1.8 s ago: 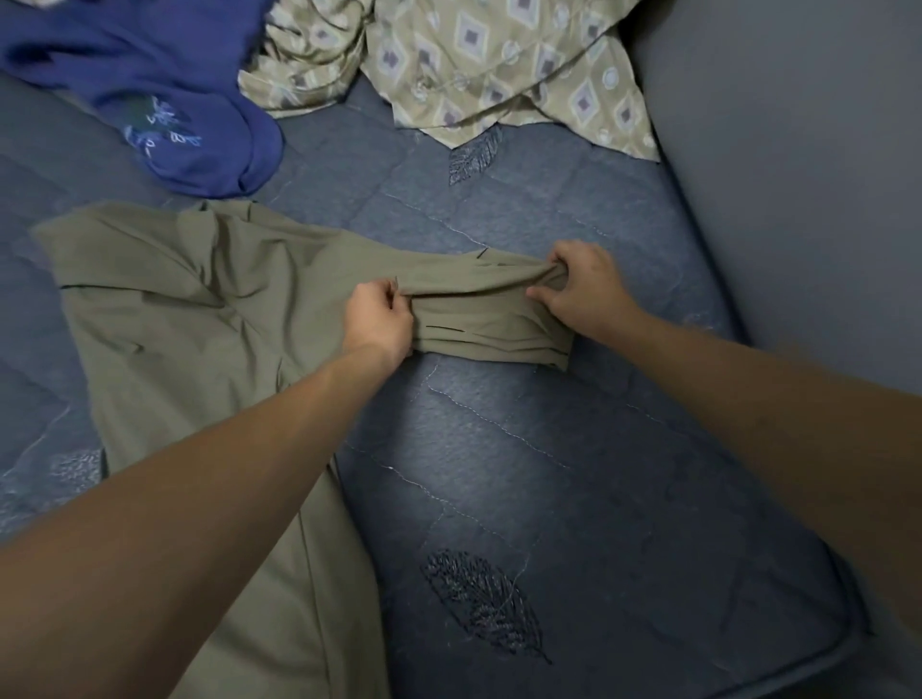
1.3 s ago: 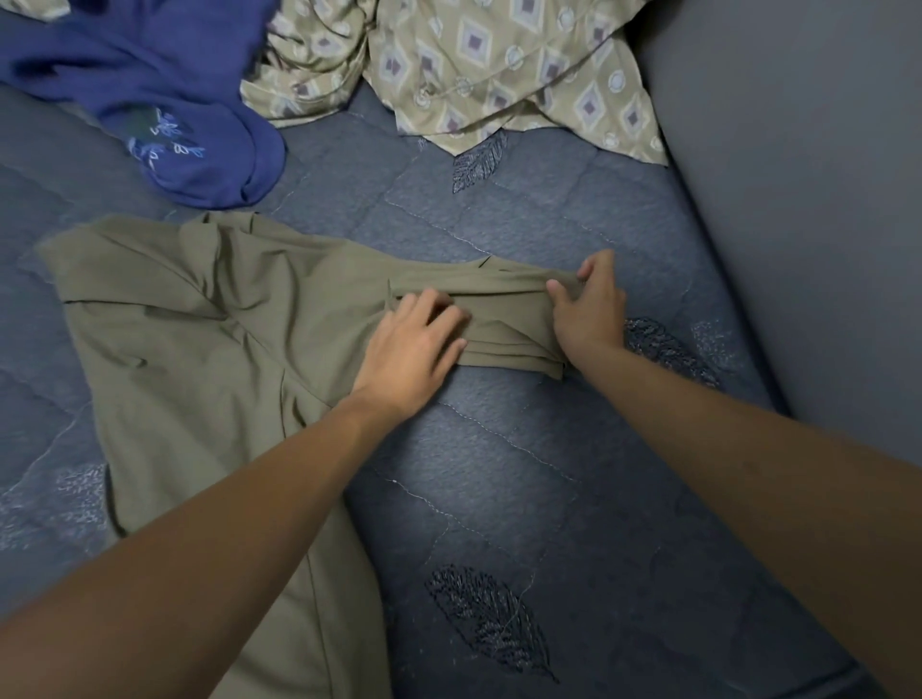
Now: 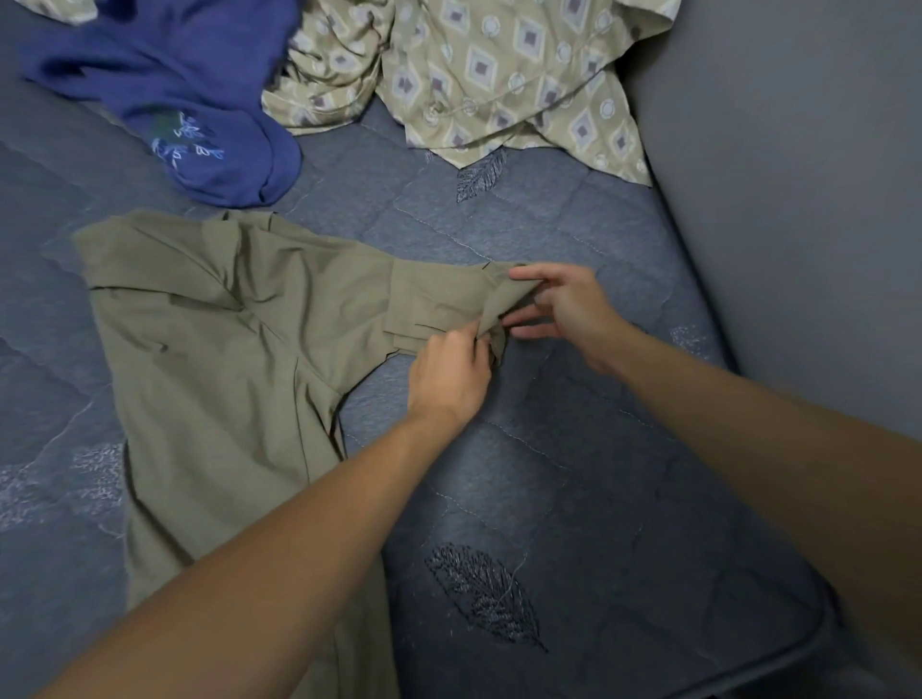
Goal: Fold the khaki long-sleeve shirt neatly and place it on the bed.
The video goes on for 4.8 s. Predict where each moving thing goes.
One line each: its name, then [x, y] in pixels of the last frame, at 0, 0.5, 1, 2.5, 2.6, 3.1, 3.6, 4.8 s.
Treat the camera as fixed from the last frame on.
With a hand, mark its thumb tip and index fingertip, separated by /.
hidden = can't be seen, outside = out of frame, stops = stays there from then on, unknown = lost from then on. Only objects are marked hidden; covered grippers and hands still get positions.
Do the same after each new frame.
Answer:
khaki long-sleeve shirt: [259, 425] [261, 475] [195, 462] [203, 588] [209, 602] [201, 616] [175, 599] [214, 518]
left hand: [485, 332]/[477, 346] [291, 318]/[309, 344] [47, 362]/[27, 347] outside outside outside outside outside/[198, 640]
right hand: [543, 307]/[512, 284] [338, 245]/[344, 247] [116, 273]/[134, 243] outside outside outside outside/[361, 688] [373, 647]/[330, 590]

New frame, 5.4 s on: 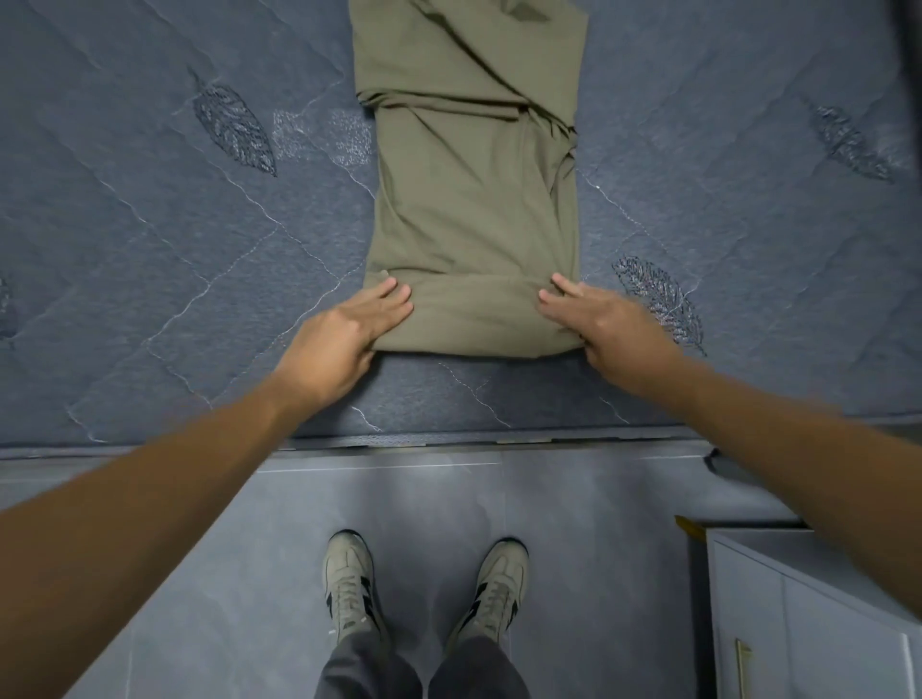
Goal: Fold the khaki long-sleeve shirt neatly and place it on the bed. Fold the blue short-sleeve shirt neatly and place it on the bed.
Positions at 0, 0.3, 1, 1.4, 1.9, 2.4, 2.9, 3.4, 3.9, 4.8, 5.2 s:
khaki long-sleeve shirt: [473, 180] [471, 267] [466, 229] [478, 194] [475, 214] [467, 223] [314, 210] [136, 287] [136, 333] hidden hidden
left hand: [352, 344]/[407, 298] [356, 479]/[416, 427] [370, 343]/[377, 355] [368, 113]/[377, 141] [426, 127]/[384, 70] [426, 149]/[383, 80] [139, 91]/[74, 11] outside outside outside outside
right hand: [610, 342]/[551, 305] [615, 453]/[560, 418] [591, 317]/[591, 321] [570, 93]/[569, 109] [519, 138]/[555, 106] [476, 149]/[511, 90] [231, 105]/[261, 16] outside/[10, 173] [65, 180]/[88, 116] outside outside

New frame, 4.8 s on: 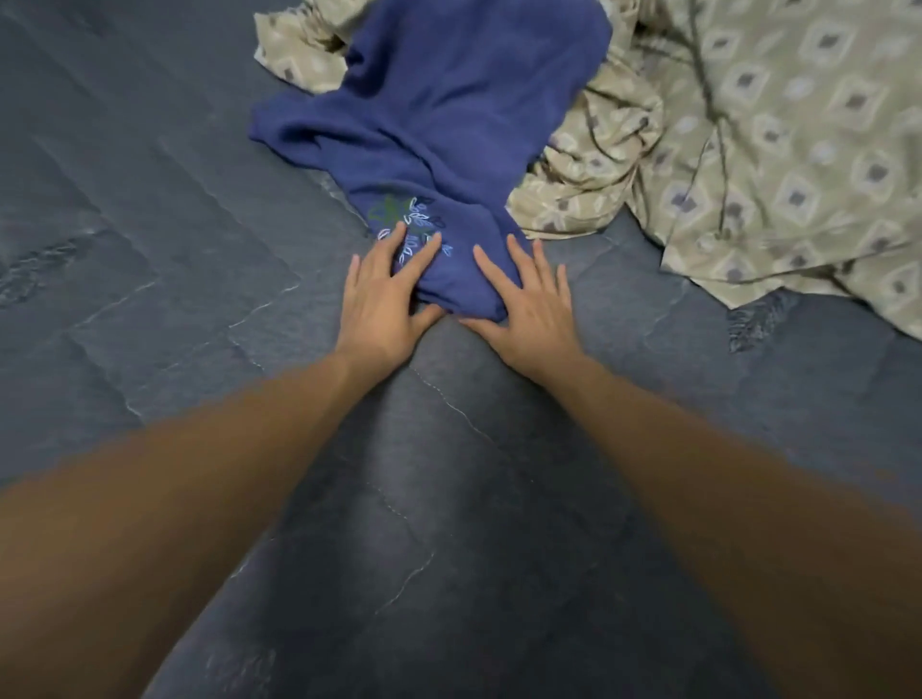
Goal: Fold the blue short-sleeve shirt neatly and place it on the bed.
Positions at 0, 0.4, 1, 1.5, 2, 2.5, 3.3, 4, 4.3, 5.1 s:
blue short-sleeve shirt with flower embroidery: [447, 130] [436, 193] [402, 511] outside outside outside outside [336, 695] outside hidden
left hand: [444, 305]/[432, 241] [423, 382]/[444, 341] outside outside outside [378, 618]/[346, 533] outside/[91, 635] [259, 456]/[224, 492] [129, 447]/[116, 483] unknown
right hand: [463, 315]/[484, 246] [520, 384]/[492, 333] outside outside outside [402, 610]/[384, 516] [458, 607]/[468, 512] [442, 445]/[468, 468] [458, 422]/[500, 464] unknown

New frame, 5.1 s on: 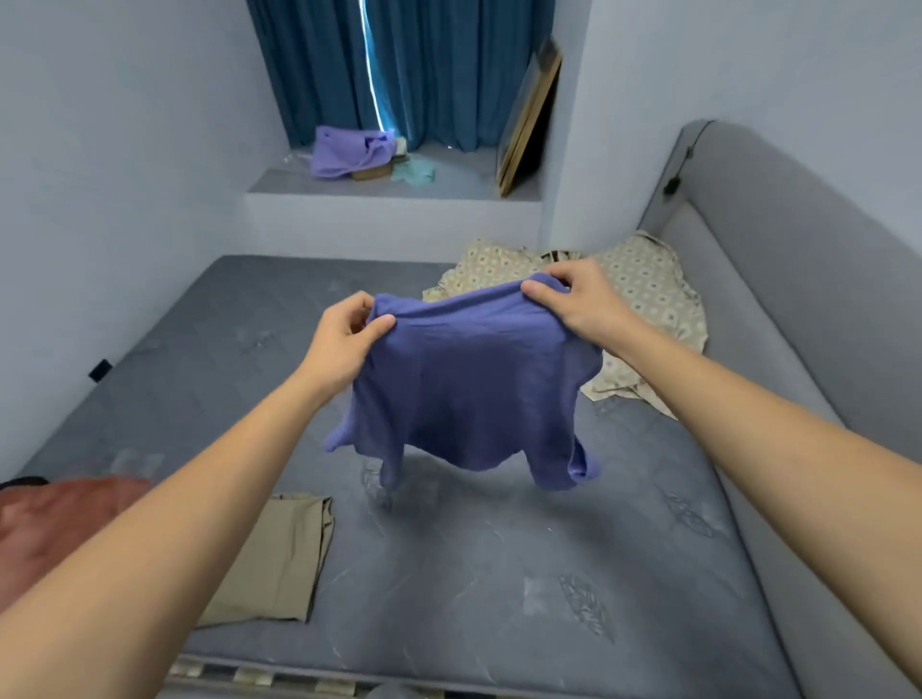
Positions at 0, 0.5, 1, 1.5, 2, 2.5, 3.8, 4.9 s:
blue short-sleeve shirt with flower embroidery: [468, 382] [432, 467] [368, 469] [373, 442] [409, 431] [398, 456] [422, 436] [415, 451]
left hand: [391, 318]/[378, 329] [342, 386]/[333, 396] [312, 359]/[306, 370] [377, 378]/[368, 374] [399, 404]/[400, 422] [365, 380]/[372, 397] [320, 356]/[317, 379] [291, 337]/[287, 344]
right hand: [527, 285]/[538, 305] [474, 339]/[488, 356] [426, 322]/[437, 350] [398, 277]/[385, 299] [457, 260]/[449, 275] [491, 322]/[474, 286] [603, 288]/[580, 283] [590, 292]/[584, 300]

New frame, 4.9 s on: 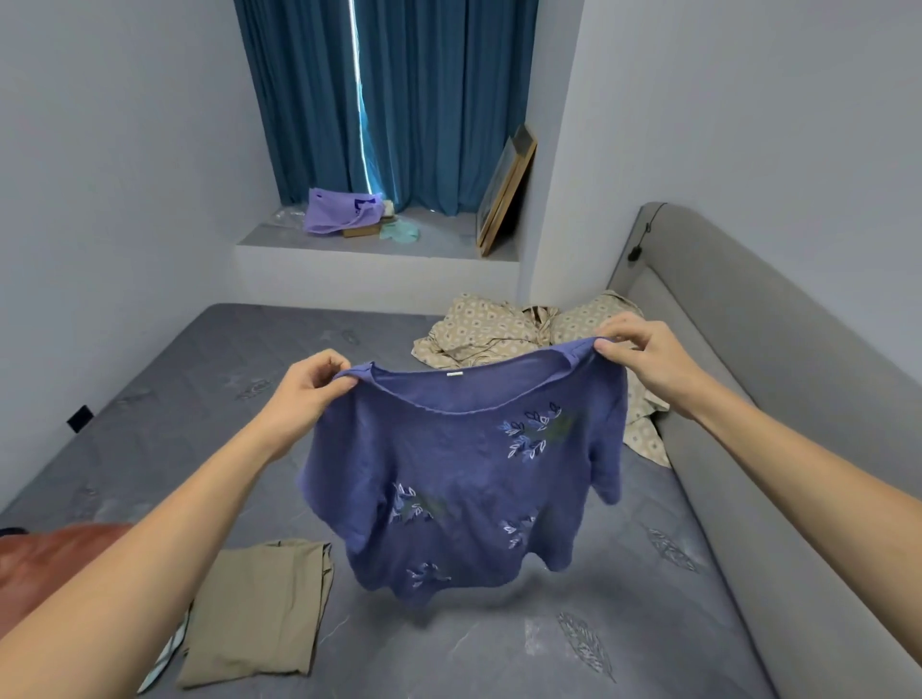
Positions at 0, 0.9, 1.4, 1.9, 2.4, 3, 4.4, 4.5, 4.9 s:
blue short-sleeve shirt with flower embroidery: [464, 476] [471, 491] [554, 608] [514, 587] [481, 570] [481, 581] [498, 580] [494, 583] [487, 577]
left hand: [350, 380]/[347, 386] [372, 383]/[360, 409] [405, 480]/[404, 497] [436, 440]/[436, 453] [441, 460]/[436, 469] [446, 476]/[440, 466] [583, 690]/[575, 693] [578, 685]/[574, 696] [529, 680]/[534, 677]
right hand: [598, 346]/[594, 352] [619, 394]/[620, 414] [702, 474]/[713, 497] [615, 454]/[621, 468] [548, 478]/[558, 490] [530, 477]/[538, 482] [558, 497]/[551, 490] [557, 497]/[549, 496] [540, 499]/[532, 503]

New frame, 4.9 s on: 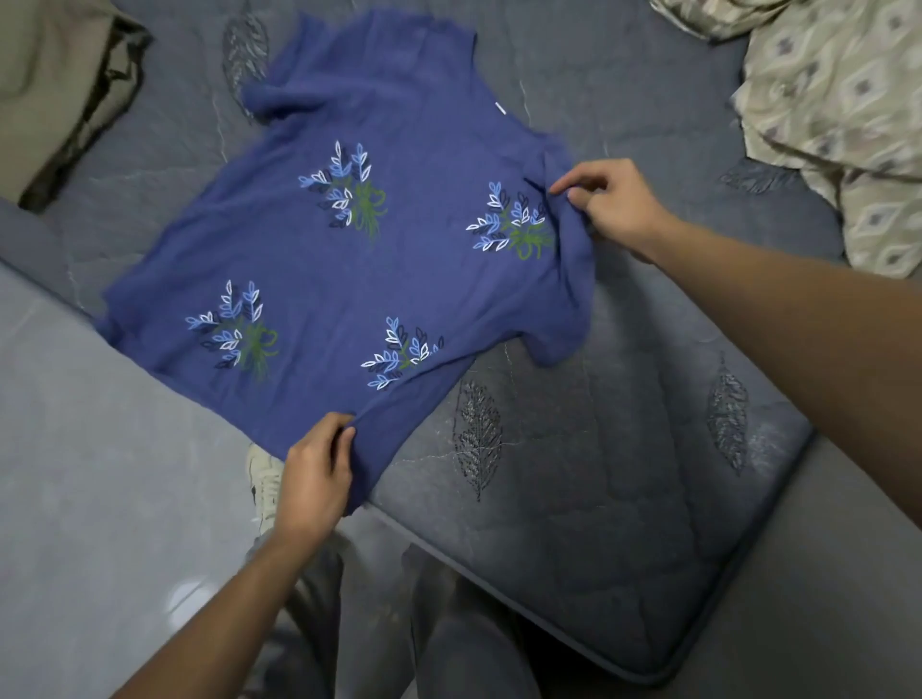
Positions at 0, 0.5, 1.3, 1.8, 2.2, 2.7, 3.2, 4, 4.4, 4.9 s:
blue short-sleeve shirt with flower embroidery: [375, 259] [346, 262] [294, 239] [288, 236] [291, 228] [282, 225] [278, 221] [247, 230] [247, 219] [278, 219]
left hand: [347, 428]/[356, 431] [279, 361]/[278, 374] [140, 311]/[144, 319] [101, 299]/[110, 309] [128, 283]/[116, 284] [129, 279]/[121, 291] [152, 267]/[131, 292] [116, 318]/[111, 329] [132, 249]/[123, 224] [271, 75]/[258, 69]
right hand: [581, 199]/[560, 198] [514, 181]/[480, 175] [362, 50]/[366, 56] [347, 24]/[374, 45] [346, 10]/[377, 24] [326, 27]/[341, 27] [332, 182]/[350, 128] [232, 384]/[277, 344] [229, 315]/[277, 279] [288, 84]/[319, 45]

